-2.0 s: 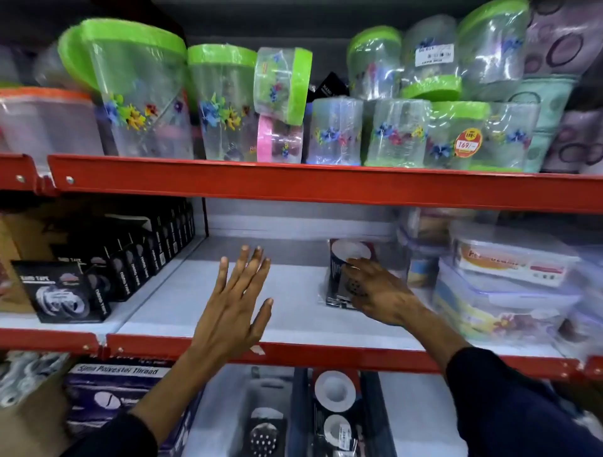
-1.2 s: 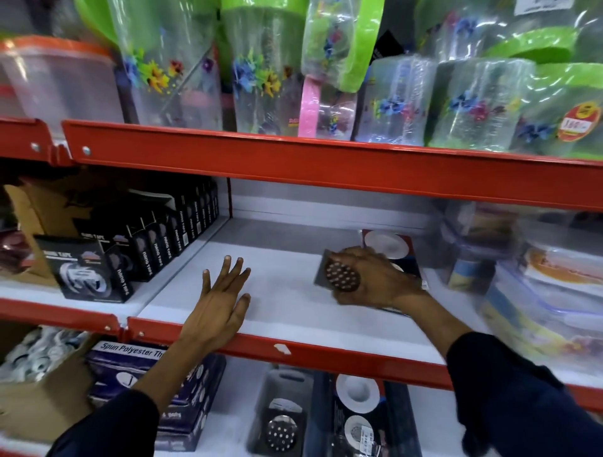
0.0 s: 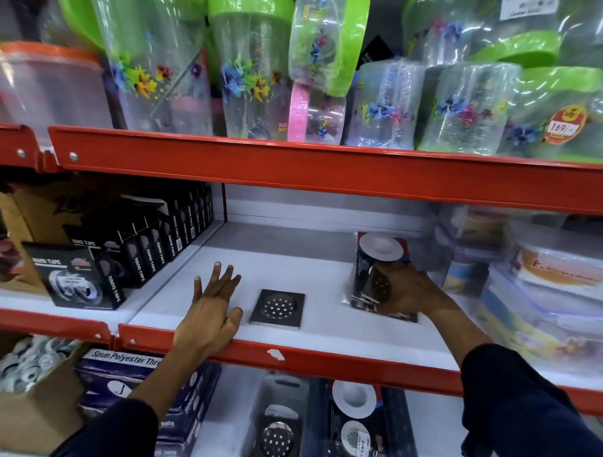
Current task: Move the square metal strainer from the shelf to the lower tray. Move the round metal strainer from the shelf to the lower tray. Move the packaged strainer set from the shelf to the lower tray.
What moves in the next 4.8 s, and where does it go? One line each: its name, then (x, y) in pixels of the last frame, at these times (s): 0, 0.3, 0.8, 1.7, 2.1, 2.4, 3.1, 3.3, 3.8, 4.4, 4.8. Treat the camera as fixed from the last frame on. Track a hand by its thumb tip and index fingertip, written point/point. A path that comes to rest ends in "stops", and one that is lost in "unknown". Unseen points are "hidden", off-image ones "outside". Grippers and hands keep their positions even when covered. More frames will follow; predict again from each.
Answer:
square perforated metal strainer: (379, 285) (307, 284) (276, 305) (279, 307) (279, 307) (279, 307) (278, 305) (277, 306) (286, 348) (278, 422) (270, 438)
packaged white strainer set: (383, 270) (383, 270) (383, 270) (385, 273) (393, 286) (399, 297) stops
left hand: (236, 308)/(238, 272) (236, 309)/(239, 273) (235, 307)/(238, 271) (369, 309)/(361, 285) (379, 332)/(371, 310) (387, 337)/(379, 308) (244, 295)/(246, 267) (239, 298)/(243, 270) (236, 301)/(239, 275) stops
right hand: (373, 315)/(373, 272) (304, 312)/(298, 274) (269, 327)/(268, 285) (400, 316)/(406, 293) (431, 337)/(422, 329) (439, 351)/(430, 330) (284, 326)/(281, 284) (277, 328)/(281, 283) (284, 397)/(285, 319) (278, 452)/(281, 411) (269, 455)/(266, 409)

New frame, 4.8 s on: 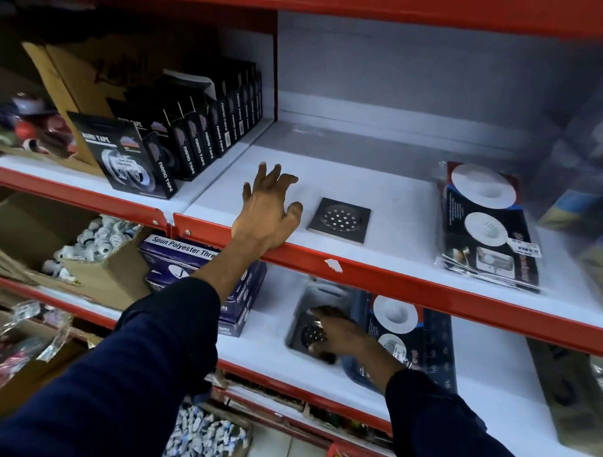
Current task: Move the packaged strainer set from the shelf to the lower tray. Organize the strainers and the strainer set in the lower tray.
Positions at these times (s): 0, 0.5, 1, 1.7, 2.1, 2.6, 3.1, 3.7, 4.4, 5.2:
square perforated metal strainer: (340, 220) (340, 220) (335, 214) (325, 336) (308, 330) (318, 336) stops
packaged white strainer set: (488, 226) (488, 226) (488, 226) (488, 226) (488, 226) (488, 226) (488, 226) (488, 226) (465, 326) (406, 353)
left hand: (293, 206)/(294, 180) (294, 209)/(295, 177) (293, 209)/(295, 177) (293, 209)/(295, 181) (292, 209)/(294, 183) (292, 208)/(294, 181) (322, 218)/(334, 186) (456, 246)/(447, 224) (398, 376)/(399, 353) (367, 377)/(365, 360)
right hand: (311, 347)/(310, 310) (339, 237)/(334, 202) (329, 234)/(337, 194) (316, 370)/(314, 314) (300, 344)/(308, 310) (317, 313)/(315, 299) (415, 228)/(440, 187) (533, 257)/(544, 243) (507, 428)/(483, 376) (438, 396)/(444, 378)

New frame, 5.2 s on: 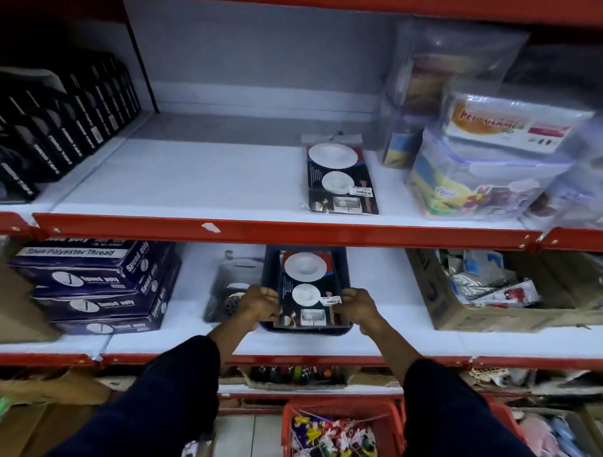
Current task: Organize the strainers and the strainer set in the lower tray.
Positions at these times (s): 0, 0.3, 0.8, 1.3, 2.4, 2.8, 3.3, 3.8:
square perforated metal strainer: (233, 304) (233, 304) (233, 304) (233, 304) (233, 304) (233, 304) (245, 297) (246, 296)
packaged white strainer set: (339, 178) (339, 178) (339, 178) (343, 161) (314, 317) (308, 279) (302, 281) (297, 277)
left hand: (276, 318)/(276, 306) (288, 294)/(296, 274) (328, 200)/(319, 165) (312, 185)/(301, 169) (284, 366)/(277, 346) (291, 300)/(284, 286) (238, 293)/(248, 284) (241, 298)/(248, 284)
right hand: (333, 313)/(337, 298) (345, 281)/(335, 262) (353, 189)/(366, 165) (364, 192)/(380, 175) (342, 370)/(341, 355) (334, 307)/(338, 303) (329, 313)/(323, 292) (314, 314)/(299, 301)

